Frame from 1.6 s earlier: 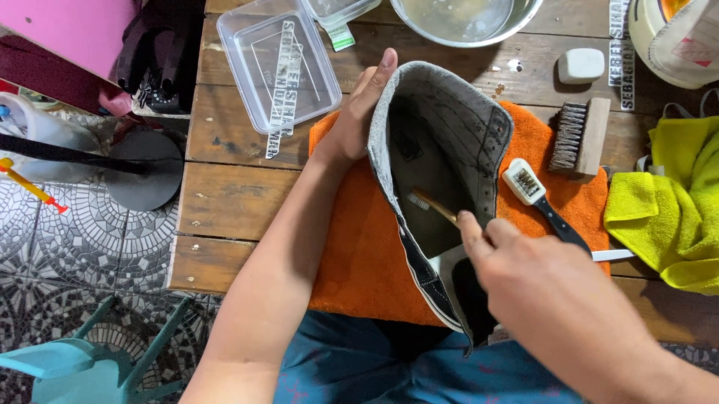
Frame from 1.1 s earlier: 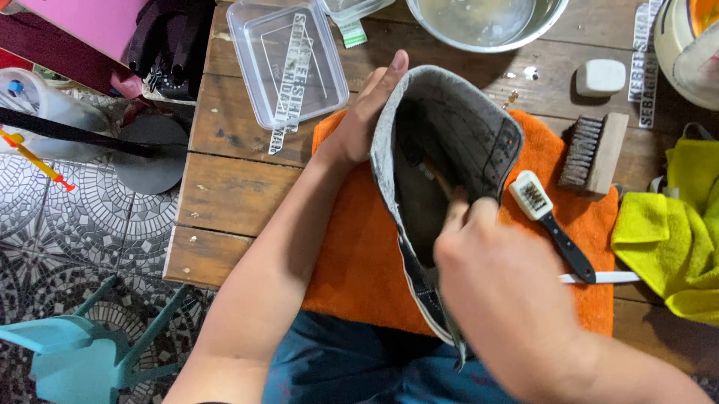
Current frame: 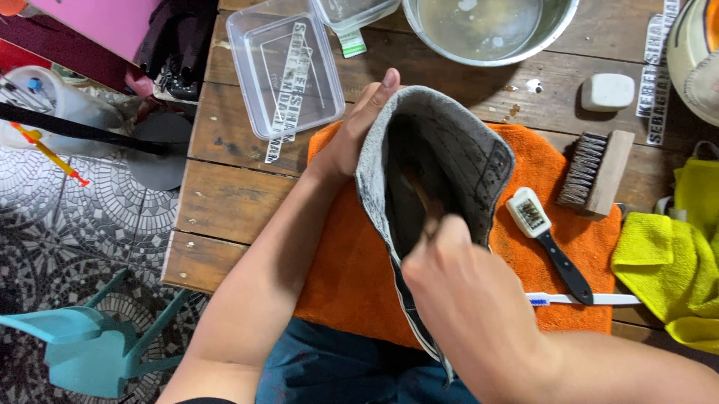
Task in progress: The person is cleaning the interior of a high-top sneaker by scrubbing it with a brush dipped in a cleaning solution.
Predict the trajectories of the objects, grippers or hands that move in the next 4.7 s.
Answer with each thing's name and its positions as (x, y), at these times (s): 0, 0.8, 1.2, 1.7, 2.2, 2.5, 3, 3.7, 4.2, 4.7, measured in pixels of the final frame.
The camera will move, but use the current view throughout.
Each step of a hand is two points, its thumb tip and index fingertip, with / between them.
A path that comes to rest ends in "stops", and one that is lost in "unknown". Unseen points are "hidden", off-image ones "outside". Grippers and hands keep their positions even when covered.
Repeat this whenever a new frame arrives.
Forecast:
black high-top sneaker with grey lining: (425, 208) (419, 205) (434, 200) (412, 198) (412, 203) (424, 220) (471, 240) (469, 232) (466, 233) (472, 241)
wooden toothbrush: (420, 193) (420, 182) (424, 186) (415, 164) (421, 182) (434, 200) (496, 221) (508, 218) (492, 218) (495, 209)
left hand: (398, 71)/(379, 125) (388, 75)/(388, 117) (395, 71)/(397, 112) (401, 75)/(396, 118) (404, 60)/(393, 113) (432, 70)/(406, 129) (536, 100)/(515, 124) (517, 114)/(517, 121) (531, 113)/(541, 111) (483, 183)/(515, 150)
right hand: (443, 254)/(439, 266) (443, 246)/(427, 255) (446, 240)/(439, 242) (418, 211)/(411, 220) (440, 246)/(429, 255) (457, 268)/(448, 271) (500, 279)/(487, 268) (513, 267)/(486, 259) (496, 265)/(471, 260) (496, 274)/(488, 263)

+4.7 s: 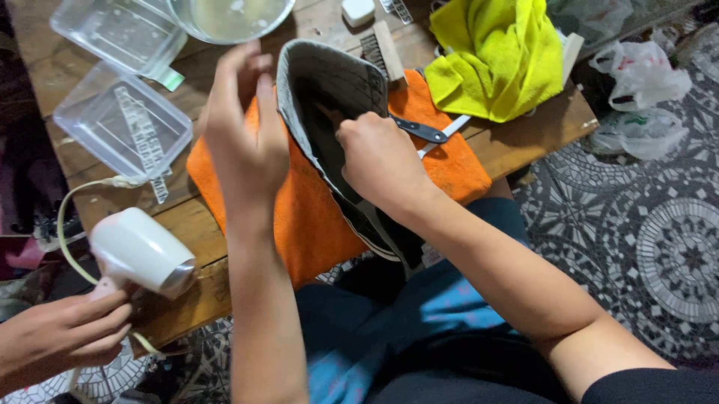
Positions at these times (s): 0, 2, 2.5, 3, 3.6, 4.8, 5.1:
black high-top sneaker with grey lining: (335, 146) (346, 151) (342, 155) (343, 157) (349, 151) (318, 145) (308, 145)
wooden toothbrush: (330, 114) (333, 121) (333, 129) (335, 125) (325, 119) (315, 143) (304, 133)
right hand: (365, 155)/(357, 154) (373, 163)/(340, 142) (367, 166)/(338, 140) (371, 167)/(358, 162) (362, 156)/(360, 162) (359, 170)/(343, 166) (344, 156)/(318, 150)

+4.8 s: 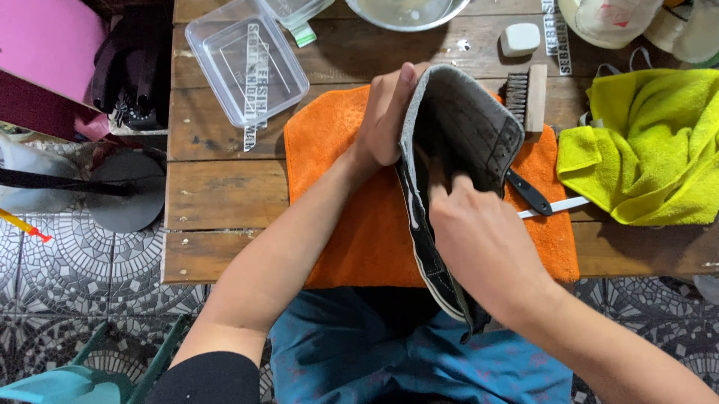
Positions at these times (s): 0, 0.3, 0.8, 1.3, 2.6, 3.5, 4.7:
black high-top sneaker with grey lining: (449, 180) (435, 173) (431, 169) stops
wooden toothbrush: (427, 163) (424, 150) (420, 145) (423, 137) (447, 179) (438, 159) (423, 133)
left hand: (404, 66)/(411, 110) (386, 62)/(400, 103) (380, 66)/(387, 104) (381, 60)/(375, 102) (383, 85)/(378, 76) (381, 60)/(376, 106) (379, 56)/(381, 98)
right hand: (460, 211)/(443, 197) (455, 193)/(430, 173) (455, 207)/(445, 205) (451, 196)/(446, 198) (487, 232)/(473, 212) (455, 204)/(448, 208) (448, 184)/(444, 194)

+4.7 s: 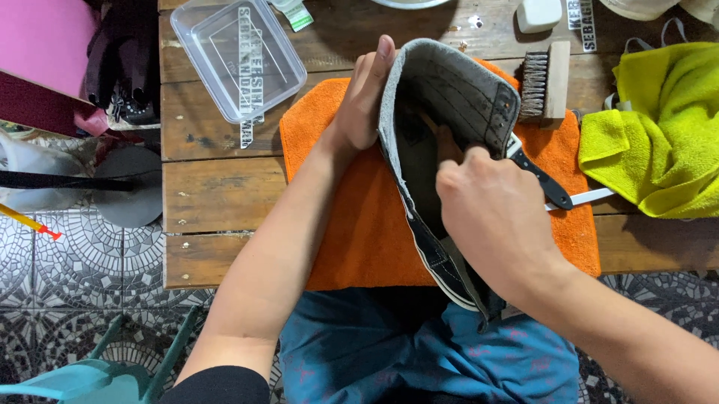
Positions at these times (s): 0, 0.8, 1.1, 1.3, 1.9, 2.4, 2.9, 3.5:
black high-top sneaker with grey lining: (438, 168) (434, 164) (433, 162) (437, 167) (437, 167) (437, 169) (436, 166) (454, 177)
wooden toothbrush: (433, 126) (423, 135) (418, 131) (420, 121) (428, 144) (428, 134) (433, 133) (554, 110)
left hand: (382, 44)/(385, 90) (382, 41)/(381, 94) (384, 58)/(379, 82) (382, 51)/(380, 71) (384, 73)/(375, 56) (374, 55)/(404, 73) (383, 71)/(396, 31) (380, 42)/(375, 94)
right hand: (461, 180)/(456, 192) (453, 182)/(448, 191) (449, 185)/(447, 191) (457, 180)/(454, 185) (459, 194)/(456, 202) (456, 184)/(452, 194) (466, 186)/(458, 196) (577, 142)/(558, 157)

